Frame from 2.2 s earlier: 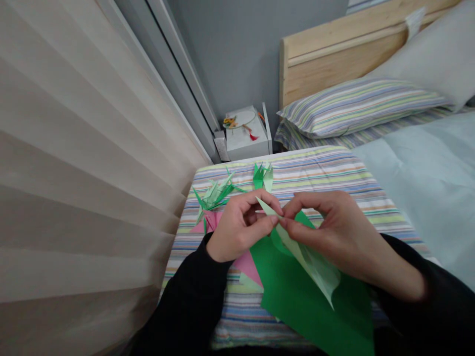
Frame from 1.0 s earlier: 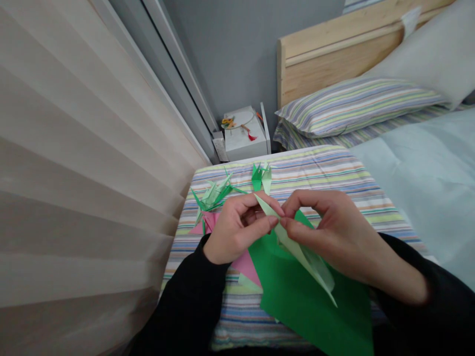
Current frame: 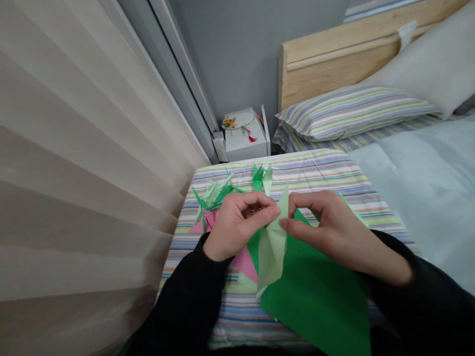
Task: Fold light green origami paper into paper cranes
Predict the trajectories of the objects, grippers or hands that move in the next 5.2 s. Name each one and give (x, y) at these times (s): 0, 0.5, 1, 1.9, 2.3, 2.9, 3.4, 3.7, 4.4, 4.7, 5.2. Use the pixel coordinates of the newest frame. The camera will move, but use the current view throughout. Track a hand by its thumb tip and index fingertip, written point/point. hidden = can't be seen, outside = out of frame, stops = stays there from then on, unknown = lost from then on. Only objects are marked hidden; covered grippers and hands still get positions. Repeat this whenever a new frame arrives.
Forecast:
light green origami paper: (272, 247) (273, 241) (274, 235) (284, 200) (281, 194) (277, 216) (273, 227) (279, 229) (281, 231) (276, 235) (279, 240)
left hand: (288, 215)/(278, 216) (289, 216)/(278, 222) (289, 217)/(276, 223) (267, 254)/(288, 185) (269, 196)/(271, 198) (272, 202)/(275, 203) (280, 207)/(278, 211) (281, 209)/(278, 216) (281, 214)/(275, 221) (290, 213)/(282, 217) (292, 219)/(279, 228)
right hand: (284, 221)/(297, 232) (286, 209)/(299, 226) (286, 201)/(297, 213) (302, 187)/(308, 202) (300, 189)/(304, 204) (292, 201)/(298, 210) (282, 210)/(285, 219) (291, 205)/(294, 213) (292, 197)/(303, 206) (286, 204)/(297, 212) (298, 186)/(305, 196)

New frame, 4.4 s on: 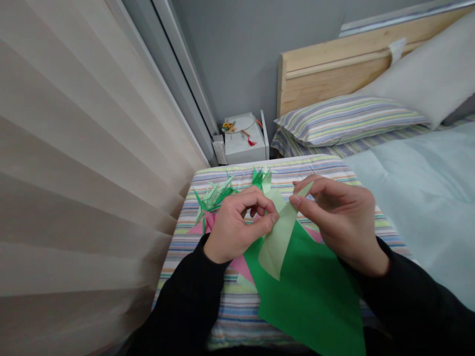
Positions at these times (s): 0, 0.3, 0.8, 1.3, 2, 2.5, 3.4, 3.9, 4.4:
light green origami paper: (279, 231) (275, 235) (278, 239) (279, 233) (283, 247) (284, 250) (295, 240) (288, 260) (284, 233)
left hand: (280, 215)/(274, 221) (288, 214)/(280, 218) (290, 220)/(277, 229) (278, 204)/(268, 212) (267, 199)/(257, 211) (262, 196)/(254, 206) (282, 224)/(267, 224) (259, 201)/(247, 208) (284, 208)/(266, 211)
right hand: (290, 199)/(300, 207) (285, 205)/(295, 213) (296, 189)/(302, 198) (278, 209)/(281, 214) (276, 222)/(285, 233) (275, 223)/(283, 233) (283, 208)/(289, 220) (272, 227)/(282, 239) (278, 202)/(280, 212)

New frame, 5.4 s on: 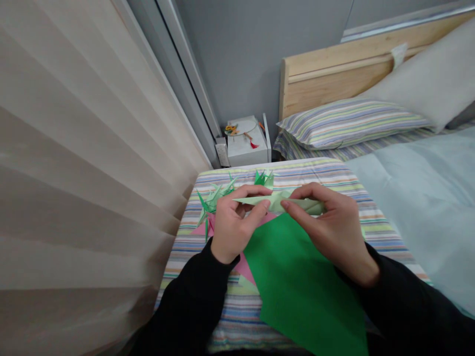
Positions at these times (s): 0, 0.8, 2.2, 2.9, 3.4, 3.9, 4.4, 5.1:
light green origami paper: (277, 203) (281, 239) (288, 242) (281, 227) (273, 205) (276, 216) stops
left hand: (273, 201)/(272, 195) (274, 207)/(270, 211) (279, 217)/(268, 223) (271, 206)/(273, 210) (270, 197)/(280, 185) (256, 185)/(265, 187) (269, 196)/(269, 189) (276, 202)/(261, 188)
right hand: (284, 202)/(290, 207) (287, 200)/(288, 209) (288, 206)/(296, 216) (286, 203)/(292, 213) (285, 194)/(290, 197) (281, 203)/(281, 196) (282, 198)/(283, 193) (279, 202)/(294, 200)

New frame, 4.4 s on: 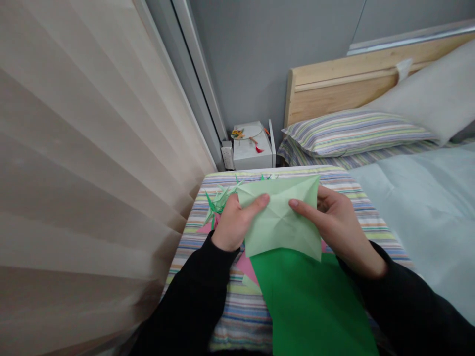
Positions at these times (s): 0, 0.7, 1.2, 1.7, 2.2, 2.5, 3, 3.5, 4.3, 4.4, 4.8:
light green origami paper: (282, 218) (281, 217) (284, 246) (291, 246) (306, 248) (290, 199) (300, 204) (297, 206) (302, 245) (304, 245) (291, 223)
left hand: (276, 198)/(276, 192) (282, 204)/(267, 191) (283, 206)/(272, 198) (283, 212)/(279, 203) (284, 207)/(279, 208) (262, 187)/(255, 185) (269, 194)/(272, 196) (283, 207)/(286, 201) (296, 237)/(283, 234) (302, 244)/(287, 238) (294, 216)/(281, 219)
right hand: (288, 201)/(289, 196) (284, 205)/(299, 204) (283, 214)/(289, 212) (286, 207)/(284, 218) (283, 221)/(290, 231) (322, 176)/(310, 178) (298, 191)/(297, 191) (284, 210)/(281, 204) (299, 197)/(304, 209) (296, 199)/(301, 213) (310, 184)/(307, 191)

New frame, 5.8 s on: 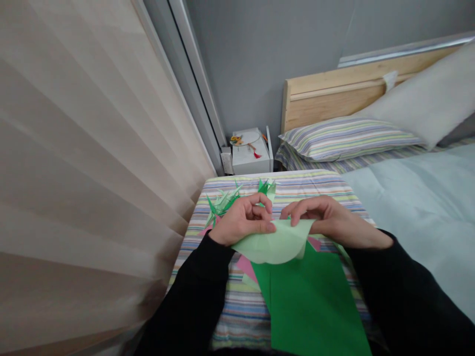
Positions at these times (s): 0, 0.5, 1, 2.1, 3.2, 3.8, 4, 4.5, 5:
light green origami paper: (276, 240) (266, 201) (268, 198) (276, 185) (261, 198) (262, 204) (263, 205) (259, 206) (254, 206)
left hand: (280, 229)/(268, 214) (226, 184)/(220, 180) (282, 222)/(254, 185) (305, 224)/(305, 217) (285, 204)/(285, 201) (286, 205)/(286, 203) (288, 206)/(286, 202) (286, 204)/(281, 206) (288, 209)/(287, 208)
right hand: (295, 231)/(294, 228) (298, 208)/(293, 202) (295, 211)/(285, 201) (307, 217)/(303, 211) (289, 222)/(293, 225) (290, 220)/(297, 227) (290, 218)/(297, 226) (287, 220)/(295, 231) (287, 225)/(287, 230)

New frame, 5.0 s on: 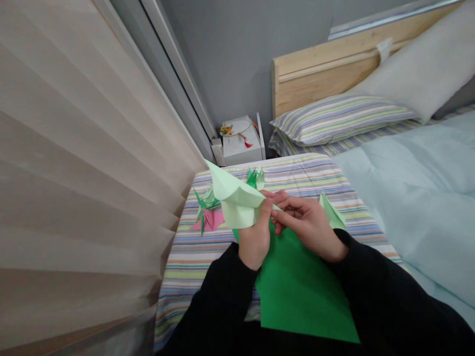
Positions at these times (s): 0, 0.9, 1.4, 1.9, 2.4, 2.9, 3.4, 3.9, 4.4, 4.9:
light green origami paper: (237, 197) (232, 206) (230, 207) (225, 203) (262, 164) (311, 183) (309, 191) (310, 191) (356, 260) (288, 234)
right hand: (269, 213)/(272, 218) (274, 206)/(278, 213) (278, 204)/(279, 212) (277, 209)/(284, 206) (269, 216)/(278, 217) (280, 200)/(292, 210) (279, 199)/(287, 212) (280, 204)/(285, 213) (308, 262)/(299, 260) (286, 266)/(301, 270)

